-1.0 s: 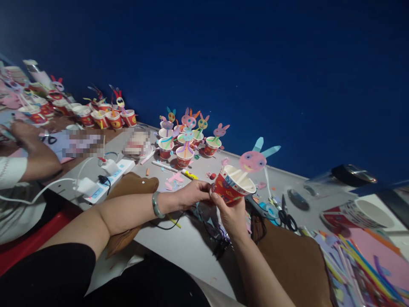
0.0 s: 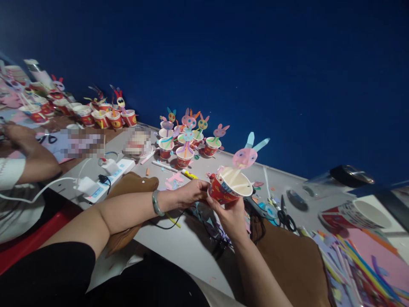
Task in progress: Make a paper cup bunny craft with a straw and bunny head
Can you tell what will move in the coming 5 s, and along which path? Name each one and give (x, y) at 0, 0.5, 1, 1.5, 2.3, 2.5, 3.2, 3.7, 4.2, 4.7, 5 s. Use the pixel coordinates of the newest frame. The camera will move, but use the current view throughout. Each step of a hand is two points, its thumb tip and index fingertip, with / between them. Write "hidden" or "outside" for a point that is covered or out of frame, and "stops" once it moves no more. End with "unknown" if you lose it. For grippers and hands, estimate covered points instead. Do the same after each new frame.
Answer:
red paper cup bunny with pink head, blue ears and straws: (232, 183) (231, 182) (232, 183) (231, 186) (231, 188) (228, 187) (226, 183) (227, 184) (225, 171) (227, 178) (229, 180)
left hand: (217, 202)/(217, 199) (218, 199)/(217, 195) (217, 201)/(219, 194) (216, 193)/(214, 191) (220, 194)/(209, 190) (218, 195)/(208, 189) (216, 196)/(206, 189) (216, 196)/(212, 190) (212, 191)/(216, 186) (215, 198)/(216, 194) (218, 201)/(216, 199)
right hand: (206, 196)/(216, 179) (207, 195)/(218, 179) (206, 195)/(217, 179) (242, 219)/(242, 174) (231, 189)/(233, 185) (230, 187)/(237, 192) (230, 179)/(237, 186) (227, 179)/(242, 192) (233, 185)/(237, 157) (211, 194)/(218, 185) (212, 196)/(220, 186)

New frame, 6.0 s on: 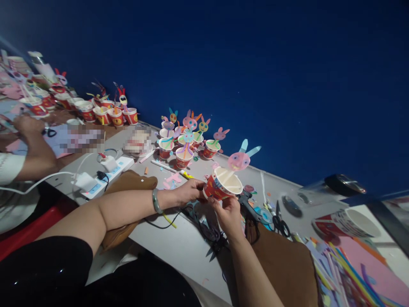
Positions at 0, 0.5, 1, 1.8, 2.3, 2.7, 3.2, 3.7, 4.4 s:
left hand: (210, 200)/(211, 197) (213, 199)/(212, 196) (212, 200)/(211, 198) (211, 199)/(208, 197) (212, 199)/(208, 196) (214, 199)/(212, 198) (217, 200)/(212, 199) (214, 199)/(209, 197) (204, 177)/(212, 163)
right hand: (207, 197)/(211, 190) (209, 196)/(211, 189) (210, 198)/(214, 190) (208, 195)/(215, 188) (208, 193)/(216, 188) (213, 192)/(219, 186) (215, 195)/(218, 190) (210, 197)/(217, 183) (209, 196)/(219, 180)

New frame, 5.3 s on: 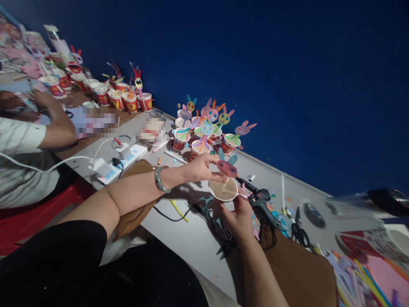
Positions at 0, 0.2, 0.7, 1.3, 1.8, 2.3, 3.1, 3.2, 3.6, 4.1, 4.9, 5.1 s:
red paper cup bunny with pink head, blue ears and straws: (224, 187) (225, 186) (226, 185) (226, 184) (234, 182) (243, 180) (229, 163) (229, 163) (232, 169) (238, 182) (239, 218) (240, 218)
left hand: (231, 183)/(229, 175) (231, 182)/(229, 176) (229, 174)/(216, 174) (229, 173)/(222, 171) (232, 165)/(228, 161) (237, 201)/(239, 187) (231, 167)/(229, 169) (230, 167)/(229, 170) (235, 175)/(234, 176) (233, 203)/(237, 186) (225, 229)/(233, 210) (225, 230)/(236, 208)
right hand: (218, 199)/(225, 182) (219, 199)/(224, 186) (216, 200)/(224, 186) (217, 199)/(225, 186) (221, 195)/(228, 188) (226, 195)/(232, 187) (231, 192)/(228, 190) (229, 192)/(227, 190) (230, 193)/(227, 193) (270, 189)/(259, 188) (251, 211)/(250, 214) (252, 213)/(252, 220)

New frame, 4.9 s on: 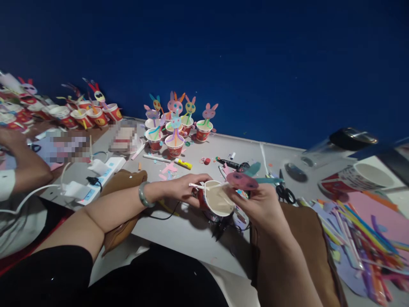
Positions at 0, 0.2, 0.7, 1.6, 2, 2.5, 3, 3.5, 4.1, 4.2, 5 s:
red paper cup bunny with pink head, blue ears and straws: (217, 196) (217, 197) (218, 197) (219, 196) (217, 196) (218, 194) (220, 191) (227, 182) (231, 179) (234, 179) (233, 165)
left hand: (206, 211)/(212, 191) (207, 211)/(215, 188) (208, 211)/(216, 189) (208, 211)/(215, 188) (208, 209)/(214, 187) (208, 207)/(213, 186) (209, 204)/(212, 183) (209, 186)/(209, 174) (216, 185)/(211, 187) (217, 185)/(214, 187) (220, 184)/(218, 180)
right hand: (225, 186)/(225, 189) (225, 188)/(227, 194) (225, 188)/(227, 196) (227, 189)/(230, 197) (226, 189)/(228, 196) (224, 186)/(224, 194) (224, 185)/(225, 191) (234, 174)/(234, 173) (238, 170)/(239, 169) (241, 170)/(242, 168) (214, 177)/(221, 165)

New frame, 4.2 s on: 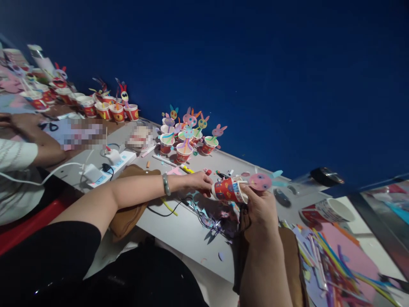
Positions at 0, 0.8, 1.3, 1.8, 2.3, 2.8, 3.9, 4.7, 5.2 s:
red paper cup bunny with pink head, blue ears and straws: (233, 190) (234, 178) (232, 177) (236, 177) (233, 178) (234, 177) (237, 175) (233, 176) (232, 176)
right hand: (240, 183)/(240, 182) (218, 185)/(223, 176) (219, 182)/(220, 181) (220, 182)/(222, 182) (220, 182)/(221, 181) (220, 182)/(223, 179) (222, 182)/(226, 179) (220, 181)/(223, 178) (220, 182)/(223, 180)

